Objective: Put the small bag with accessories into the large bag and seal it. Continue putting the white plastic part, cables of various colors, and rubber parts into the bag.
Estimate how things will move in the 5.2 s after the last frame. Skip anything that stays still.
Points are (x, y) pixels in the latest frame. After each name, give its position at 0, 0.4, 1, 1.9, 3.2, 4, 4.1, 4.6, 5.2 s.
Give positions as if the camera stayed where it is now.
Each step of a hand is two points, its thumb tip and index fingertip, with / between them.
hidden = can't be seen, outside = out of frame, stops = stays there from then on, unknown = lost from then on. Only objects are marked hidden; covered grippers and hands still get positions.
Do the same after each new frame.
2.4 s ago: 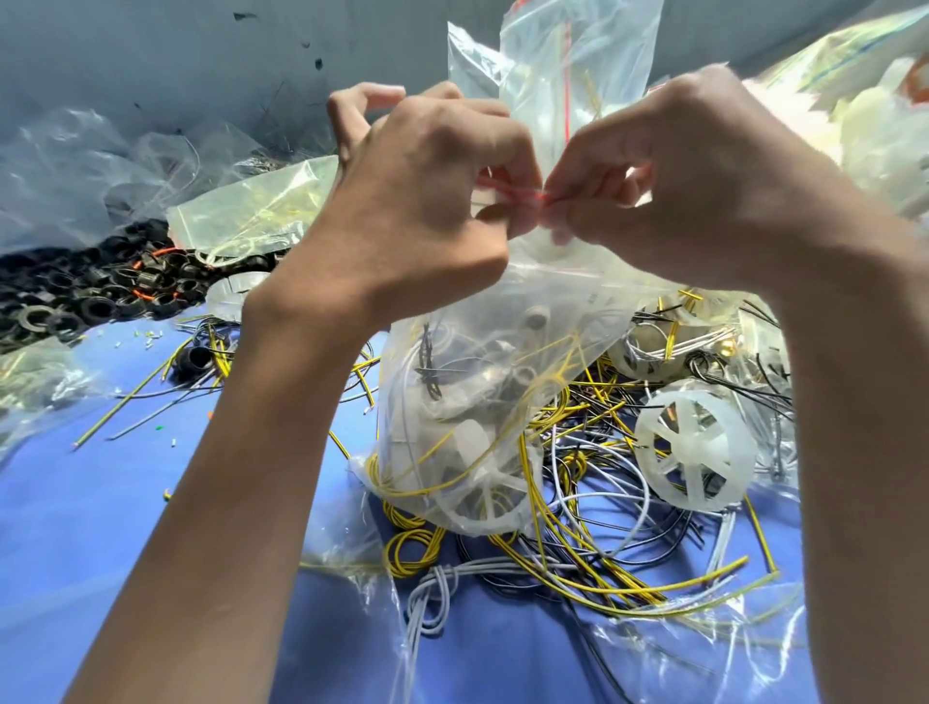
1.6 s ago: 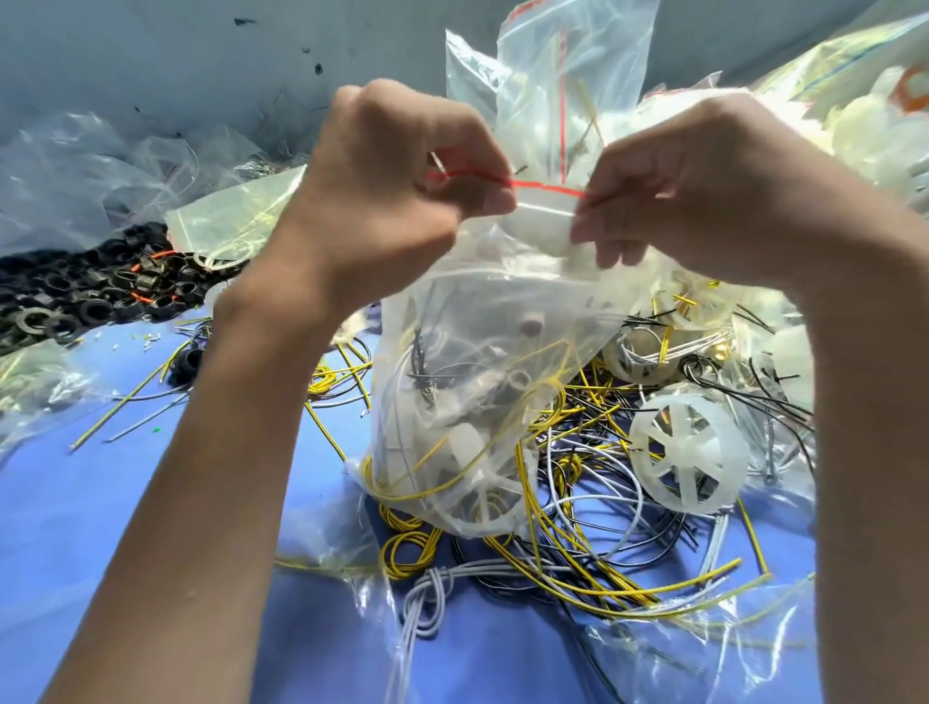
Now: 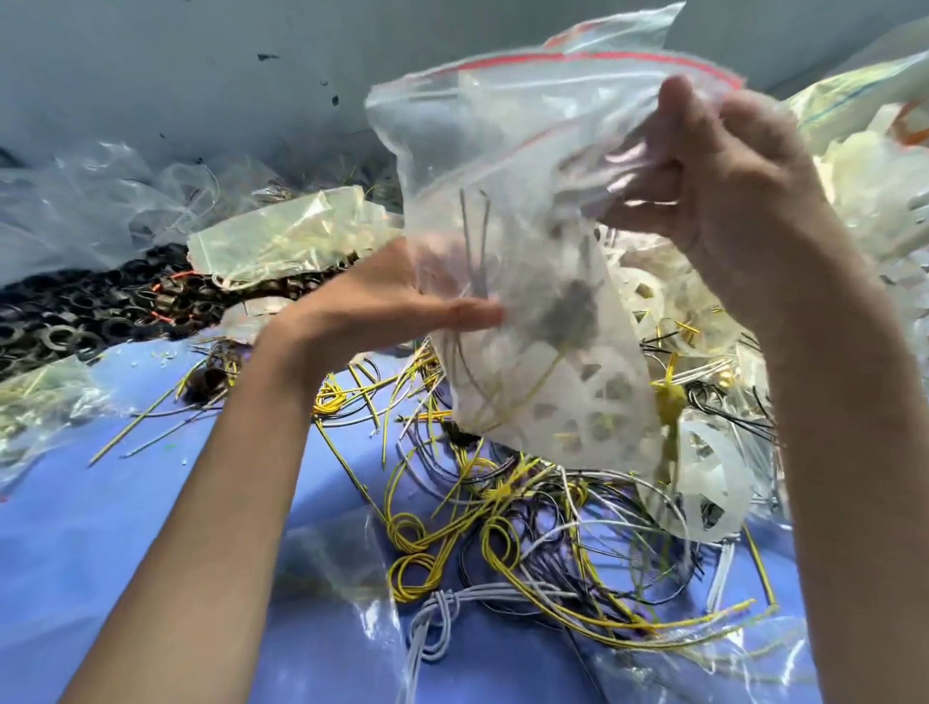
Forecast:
filled clear zip bag of parts and cables: (534, 269) (482, 208) (769, 155) (736, 164) stops
clear zip bag with red seal: (287, 237) (287, 237) (287, 237) (281, 231) (427, 217) (558, 261) (525, 250) (465, 309) (504, 355)
left hand: (515, 318)/(500, 294) (497, 132)/(481, 206) (500, 226)/(520, 221) (339, 259)/(329, 239) (344, 52)/(347, 56) (519, 249)/(540, 236) (476, 246)/(501, 245) (500, 211)/(459, 125) (547, 265)/(510, 242)
right hand: (653, 86)/(612, 132) (555, 335)/(516, 108) (467, 283)/(522, 254) (556, 288)/(506, 279) (488, 257)/(563, 60) (559, 190)/(554, 157) (574, 145)/(554, 147) (487, 247)/(475, 188) (517, 274)/(508, 228)

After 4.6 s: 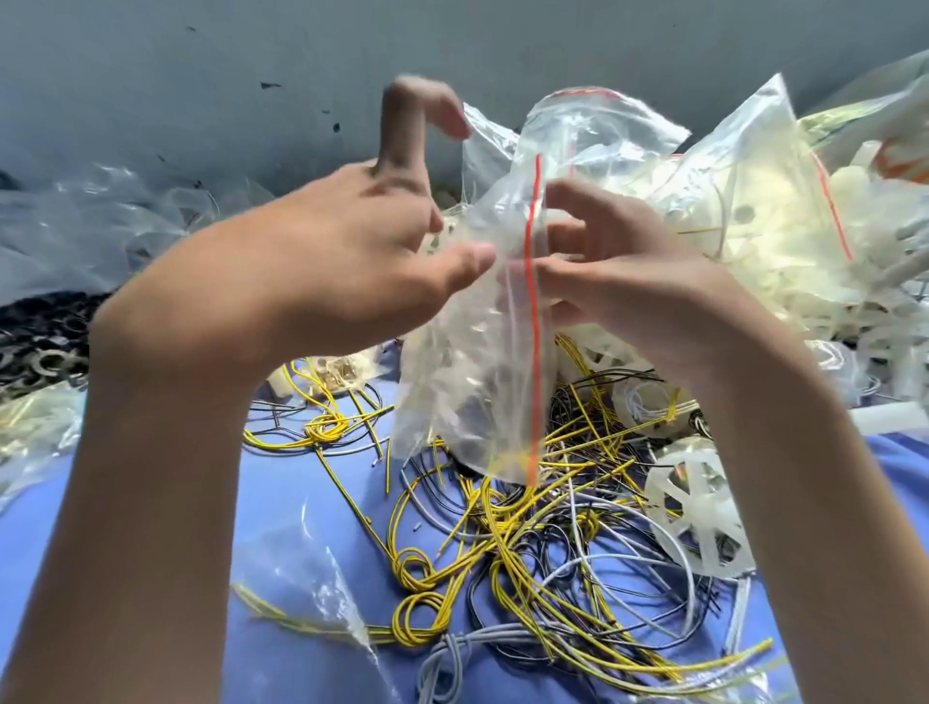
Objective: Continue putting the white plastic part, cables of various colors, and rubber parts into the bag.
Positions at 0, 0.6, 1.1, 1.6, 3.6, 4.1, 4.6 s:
clear zip bag with red seal: (479, 341) (520, 390) (456, 311) (442, 385) (511, 380) (529, 365) (552, 345)
white plastic spoked wheel: (701, 508) (701, 508) (715, 524) (679, 277) (438, 393) (463, 393) (494, 394)
white plastic spoked wheel with stem: (255, 343) (255, 343) (255, 343) (255, 343) (255, 343) (279, 318) (301, 294)
left hand: (517, 246)/(476, 162) (563, 299)/(522, 274) (423, 235)/(439, 233) (446, 311)/(476, 311) (560, 233)/(560, 272) (321, 336)/(312, 320) (281, 282)/(312, 264)
right hand: (499, 279)/(487, 221) (528, 305)/(517, 259) (658, 495)/(676, 472) (681, 224)/(663, 196) (520, 446)/(469, 307) unknown

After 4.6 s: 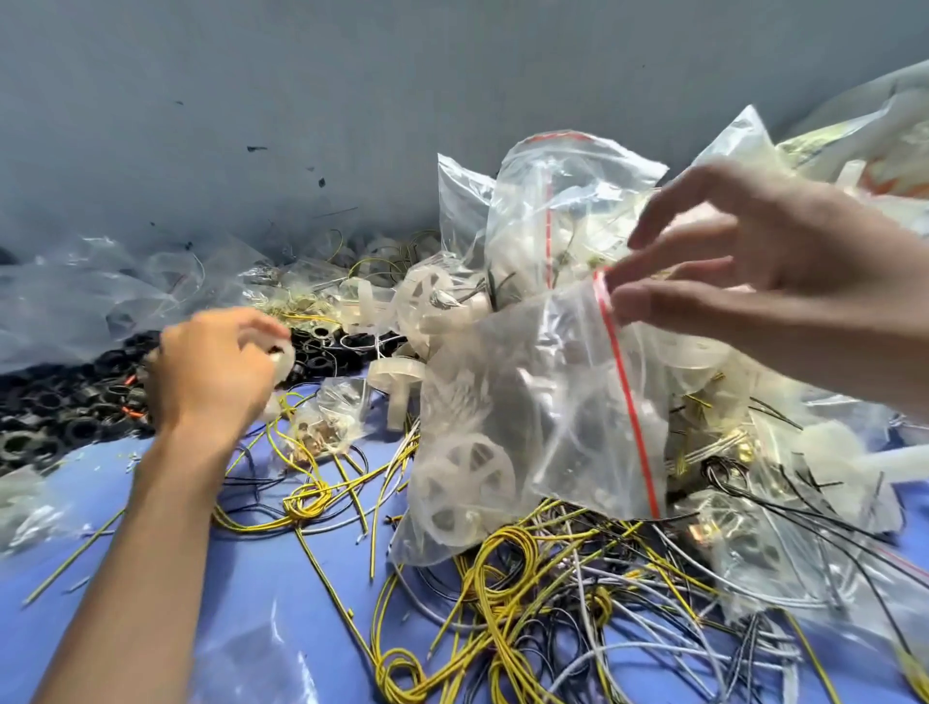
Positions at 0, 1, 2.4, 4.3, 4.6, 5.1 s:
clear zip bag with red seal: (530, 421) hidden (458, 434) hidden (284, 461) (331, 515)
white plastic spoked wheel: (464, 486) hidden (434, 488) hidden (235, 521) (259, 565)
white plastic spoked wheel with stem: (271, 360) hidden (523, 346) hidden (281, 493) (316, 540)
knotted yellow cable bundle: (508, 559) (508, 559) (508, 559) (508, 559) (507, 564) (479, 368)

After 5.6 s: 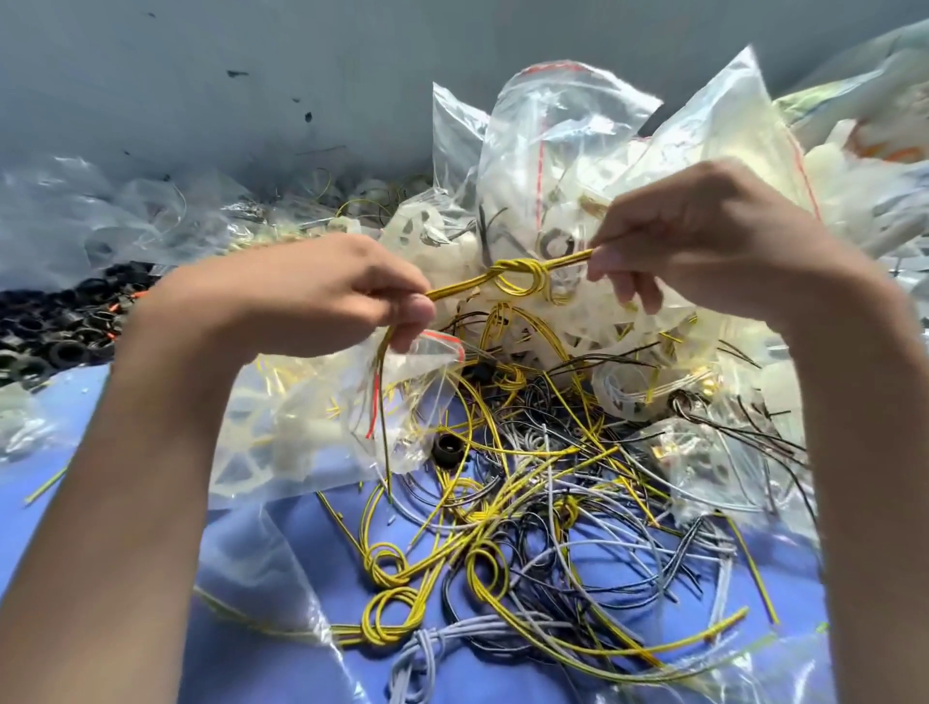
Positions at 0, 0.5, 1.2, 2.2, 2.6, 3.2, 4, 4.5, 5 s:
clear zip bag with red seal: (327, 414) (327, 414) (327, 414) (327, 414) (363, 401) (415, 376) (363, 373) (370, 376) (370, 386)
white plastic spoked wheel: (254, 443) (254, 443) (254, 443) (254, 443) (309, 428) (390, 444) (326, 449) (326, 455) (325, 458)
white plastic spoked wheel with stem: (305, 425) (305, 425) (305, 425) (305, 425) (350, 409) (412, 407) (359, 413) (362, 419) (362, 422)
knotted yellow cable bundle: (518, 276) (506, 231) (477, 195) (481, 310) (459, 345) (402, 368) (339, 363) (347, 366) (350, 366)
left hand: (437, 309)/(414, 348) (500, 258)/(497, 263) (471, 200)/(476, 200) (503, 371)/(473, 318) (448, 271)/(460, 288) (487, 170)/(523, 179) (387, 197)/(405, 191) (388, 204)/(389, 199) (404, 223)/(398, 222)
right hand: (582, 262)/(587, 280) (570, 237)/(559, 250) (490, 261)/(449, 263) (551, 266)/(532, 290) (502, 318)/(488, 341) (430, 363)/(444, 376) (502, 425)/(513, 411) (492, 458)/(518, 429) (502, 418)/(521, 416)

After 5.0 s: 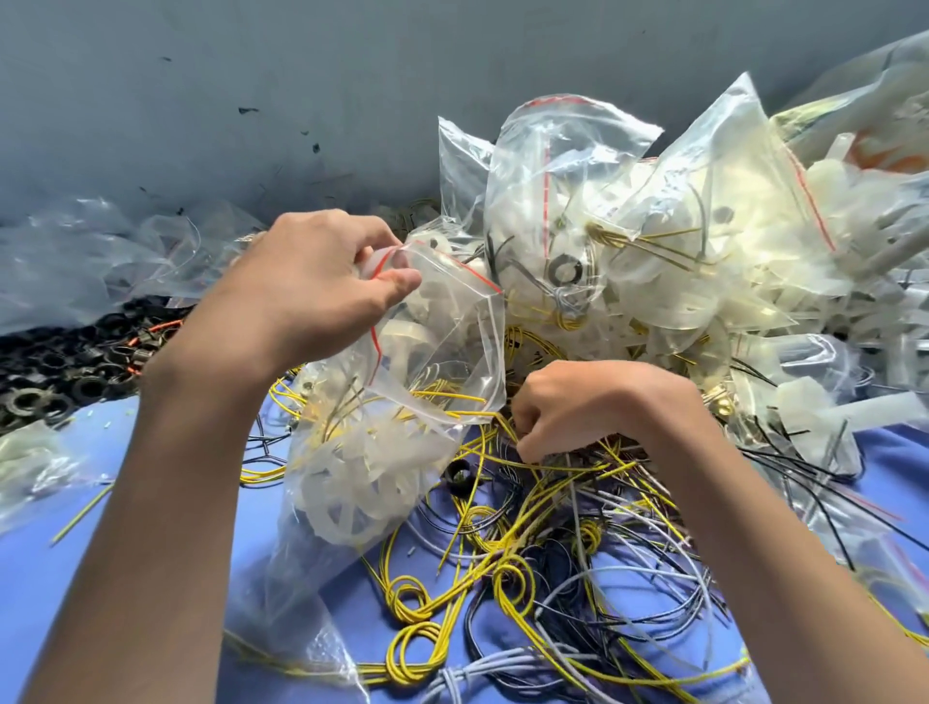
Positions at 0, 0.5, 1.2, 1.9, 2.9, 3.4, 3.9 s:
clear zip bag with red seal: (389, 421) (394, 440) (350, 445) (405, 449) (421, 435) (431, 432) (475, 427)
white plastic spoked wheel: (348, 496) (353, 495) (358, 496) (364, 497) (366, 502) (378, 497) (421, 489)
white plastic spoked wheel with stem: (385, 460) (387, 461) (396, 460) (405, 459) (406, 461) (414, 461) (456, 451)
knotted yellow cable bundle: (370, 404) (398, 409) (410, 406) (423, 402) (422, 409) (439, 412) (458, 406)
knotted grey cable bundle: hidden (588, 329) (567, 370) (496, 326) (542, 257) (555, 236) (511, 219)
knotted black cable bundle: hidden (534, 314) (582, 349) (588, 348) (580, 397) stops
left hand: (417, 259)/(410, 257) (455, 318)/(509, 276) (621, 405)/(529, 375) (531, 365)/(483, 354) (562, 311)/(549, 317) (599, 294)/(587, 313) (572, 235)/(559, 231)
right hand: (517, 444)/(536, 440) (559, 302)/(560, 312) (594, 259)/(558, 278) (590, 292)/(583, 292) (568, 195)/(604, 272) (585, 167)/(580, 246) (528, 197)/(547, 223)

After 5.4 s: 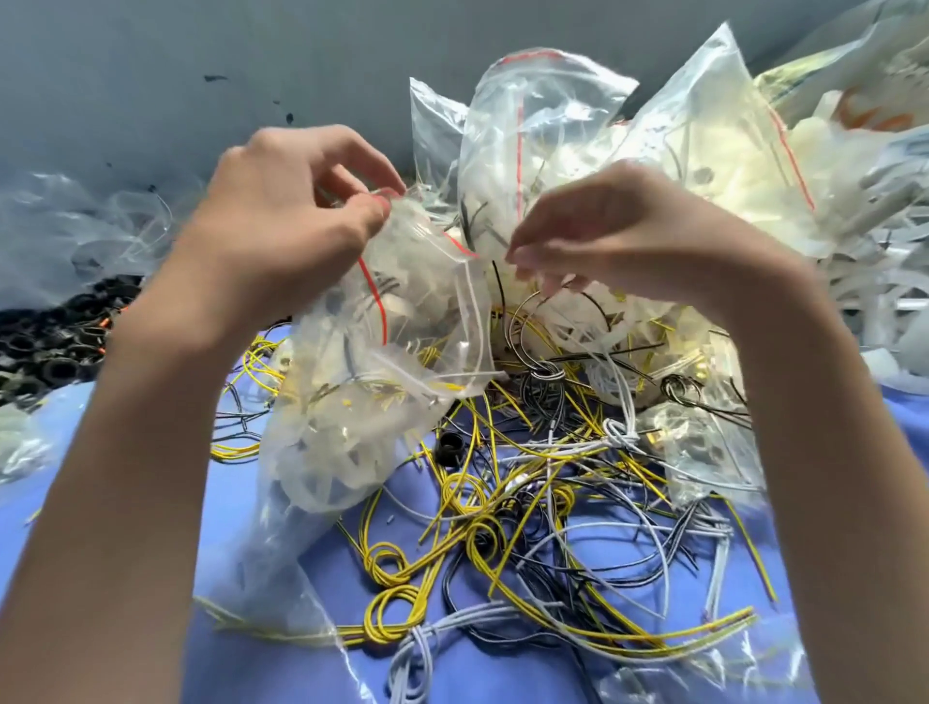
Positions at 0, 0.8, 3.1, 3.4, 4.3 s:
clear zip bag with red seal: (370, 370) (409, 429) (418, 399) stops
white plastic spoked wheel: (319, 464) (356, 474) (337, 472) stops
white plastic spoked wheel with stem: (360, 428) (398, 437) (385, 436) stops
knotted yellow cable bundle: (356, 389) hidden (403, 407) stops
knotted black cable bundle: (540, 363) (553, 227) (470, 161) (491, 191) (492, 228)
left hand: (403, 196)/(415, 192) (511, 292)/(551, 214) (482, 172)/(504, 141) (473, 150)/(506, 156) (477, 188)/(491, 188)
right hand: (512, 258)/(501, 265) (543, 251)/(552, 263) (462, 195)/(440, 186) (462, 226)/(484, 221) (518, 194)/(501, 176)

